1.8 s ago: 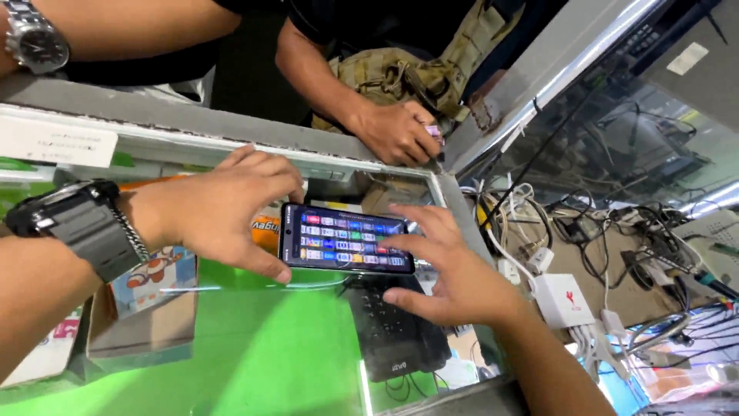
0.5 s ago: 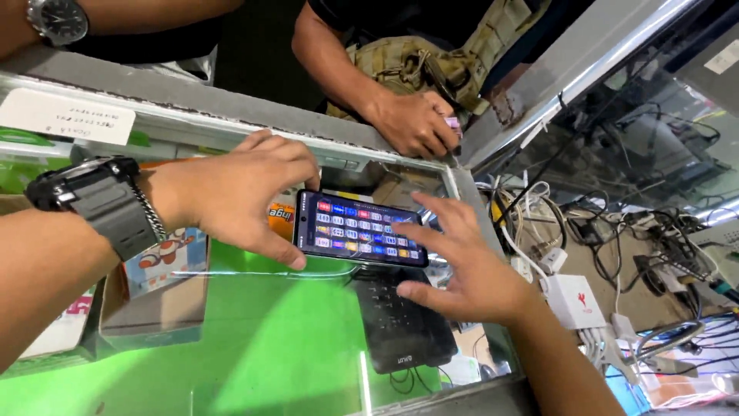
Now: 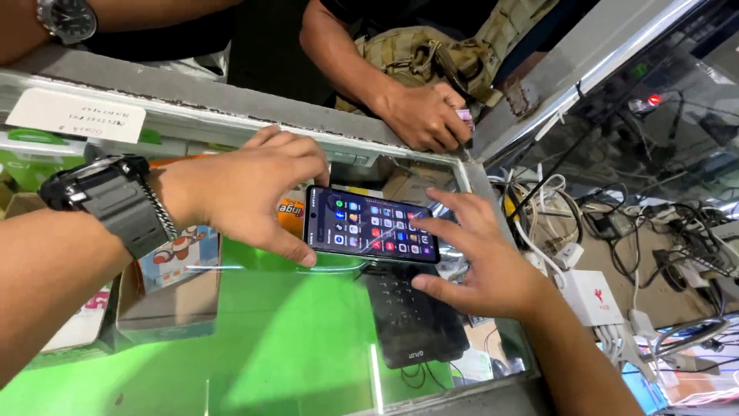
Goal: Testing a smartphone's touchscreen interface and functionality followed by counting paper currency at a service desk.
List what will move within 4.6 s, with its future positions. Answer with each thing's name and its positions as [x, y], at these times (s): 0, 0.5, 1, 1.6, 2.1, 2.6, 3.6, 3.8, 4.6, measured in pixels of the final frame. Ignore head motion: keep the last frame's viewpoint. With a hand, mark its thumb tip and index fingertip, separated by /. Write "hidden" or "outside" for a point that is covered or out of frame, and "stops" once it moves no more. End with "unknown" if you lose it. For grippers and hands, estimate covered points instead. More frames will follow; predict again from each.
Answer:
left hand: [308, 266]/[322, 189] [324, 203]/[334, 165] [308, 225]/[337, 155] [294, 221]/[339, 159] [290, 221]/[335, 163] [291, 213]/[335, 161] [295, 200]/[334, 165] [295, 201]/[333, 167] [301, 274]/[328, 190]
right hand: [418, 285]/[412, 227] [430, 273]/[430, 198] [429, 271]/[430, 192] [427, 269]/[427, 191] [424, 271]/[425, 193] [424, 270]/[426, 192] [425, 277]/[430, 204] [427, 279]/[437, 207] [434, 276]/[443, 190]

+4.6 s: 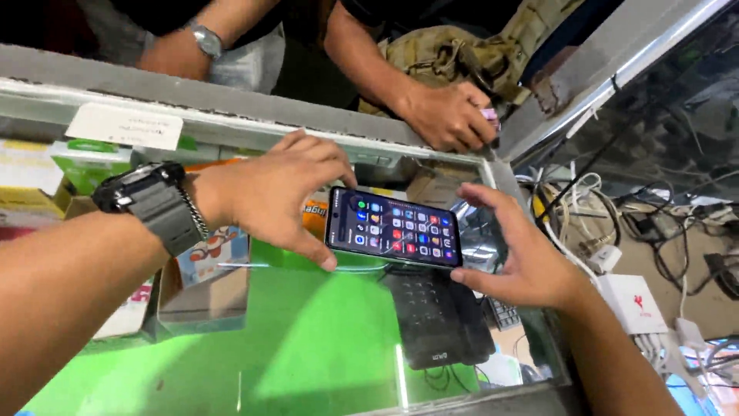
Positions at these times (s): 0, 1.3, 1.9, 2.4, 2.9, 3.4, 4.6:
right hand: [458, 274]/[467, 188] [436, 289]/[431, 245] [432, 288]/[423, 242] [432, 293]/[424, 249] [431, 292]/[445, 207] [431, 279]/[463, 231] [487, 264]/[508, 164]

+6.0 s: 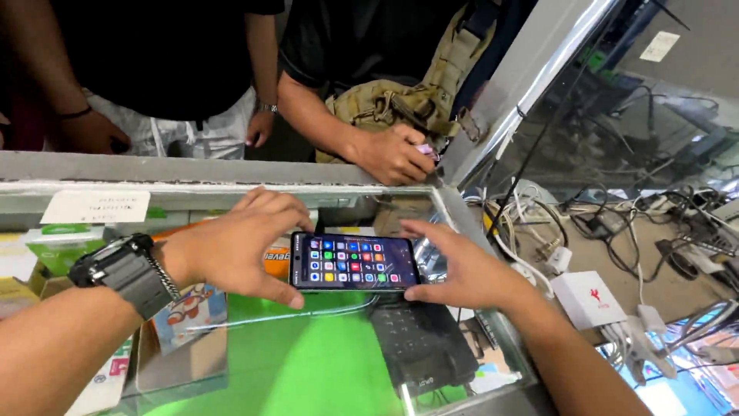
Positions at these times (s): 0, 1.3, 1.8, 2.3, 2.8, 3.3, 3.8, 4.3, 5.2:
left hand: [298, 307]/[310, 233] [299, 309]/[310, 233] [299, 310]/[311, 232] [298, 310]/[310, 232] [298, 312]/[310, 234] [298, 297]/[302, 231] [297, 262]/[290, 243] [301, 263]/[292, 244] [302, 303]/[294, 241]
right hand: [407, 295]/[402, 220] [392, 314]/[386, 249] [406, 305]/[386, 248] [409, 303]/[392, 255] [406, 300]/[398, 263] [415, 301]/[404, 225] [440, 288]/[433, 256] [431, 293]/[419, 265] [303, 316]/[294, 248]

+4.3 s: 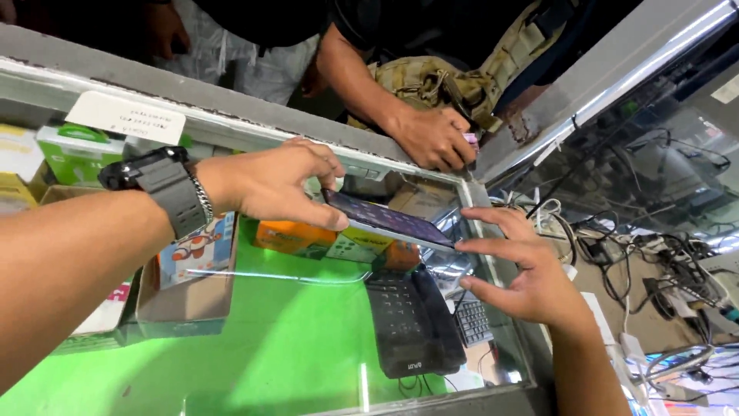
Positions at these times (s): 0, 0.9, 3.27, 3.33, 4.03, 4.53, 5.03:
black smartphone with lit screen: [389, 221] [385, 229] hidden hidden hidden [369, 233] [383, 219]
left hand: [341, 223]/[327, 202] [333, 263]/[328, 200] [470, 214]/[467, 212] [469, 222]/[466, 221] [493, 165]/[492, 180] [306, 257]/[329, 195] [330, 245]/[341, 177]
right hand: [460, 280]/[456, 251] [338, 276]/[336, 207] outside/[513, 399] outside/[513, 398] outside/[512, 412] outside/[493, 413] outside/[501, 406]

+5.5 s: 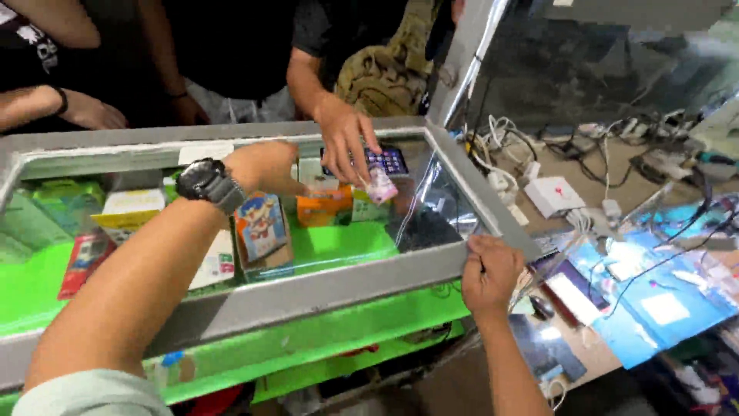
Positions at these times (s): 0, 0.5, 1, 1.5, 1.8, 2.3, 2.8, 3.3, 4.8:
bunch of banknotes: [380, 186] [392, 204] outside [489, 402] [483, 411] [475, 395] [478, 401] [472, 399] [470, 408]
left hand: [310, 192]/[295, 163] [409, 203]/[403, 193] outside [504, 403]/[509, 399] [508, 404]/[504, 402] [489, 383]/[487, 387] [478, 387]/[482, 408] [476, 381]/[479, 401] [472, 392]/[463, 382]
right hand: [474, 253]/[466, 243] [503, 335]/[500, 323] outside/[529, 395] [511, 413]/outside [509, 406]/[507, 392] [510, 413]/[515, 402] [498, 399]/[501, 389] [495, 405]/[503, 406] [489, 413]/[501, 404]

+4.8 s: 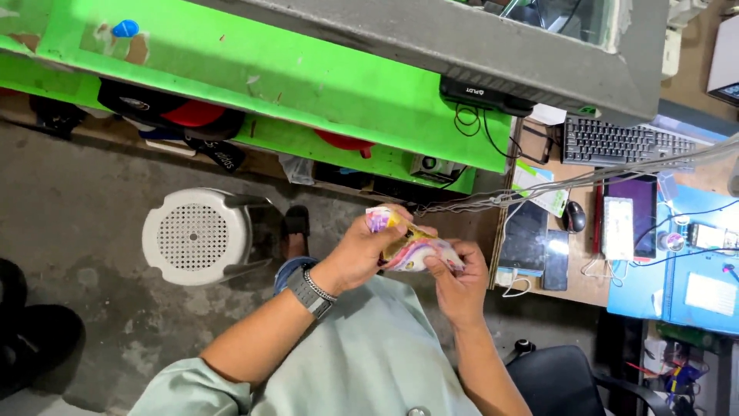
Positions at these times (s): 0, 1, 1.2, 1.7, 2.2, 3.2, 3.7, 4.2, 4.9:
bunch of banknotes: [411, 243] [395, 239] [410, 234] [420, 234] [426, 236] [423, 231] [416, 245] [398, 243] [444, 252]
left hand: [417, 227]/[416, 214] [401, 186]/[424, 182] [422, 230]/[428, 216] [420, 235]/[415, 222] [417, 231]/[410, 214] [401, 228]/[405, 231] [397, 228]/[395, 227] [379, 226]/[383, 225] [429, 237]/[426, 236]
right hand: [427, 257]/[447, 257] [392, 253]/[392, 267] [412, 242]/[403, 251] [442, 234]/[446, 239] [448, 239]/[457, 236] [462, 230]/[466, 222] [431, 244]/[436, 238] [423, 244]/[422, 240] [454, 248]/[455, 243]

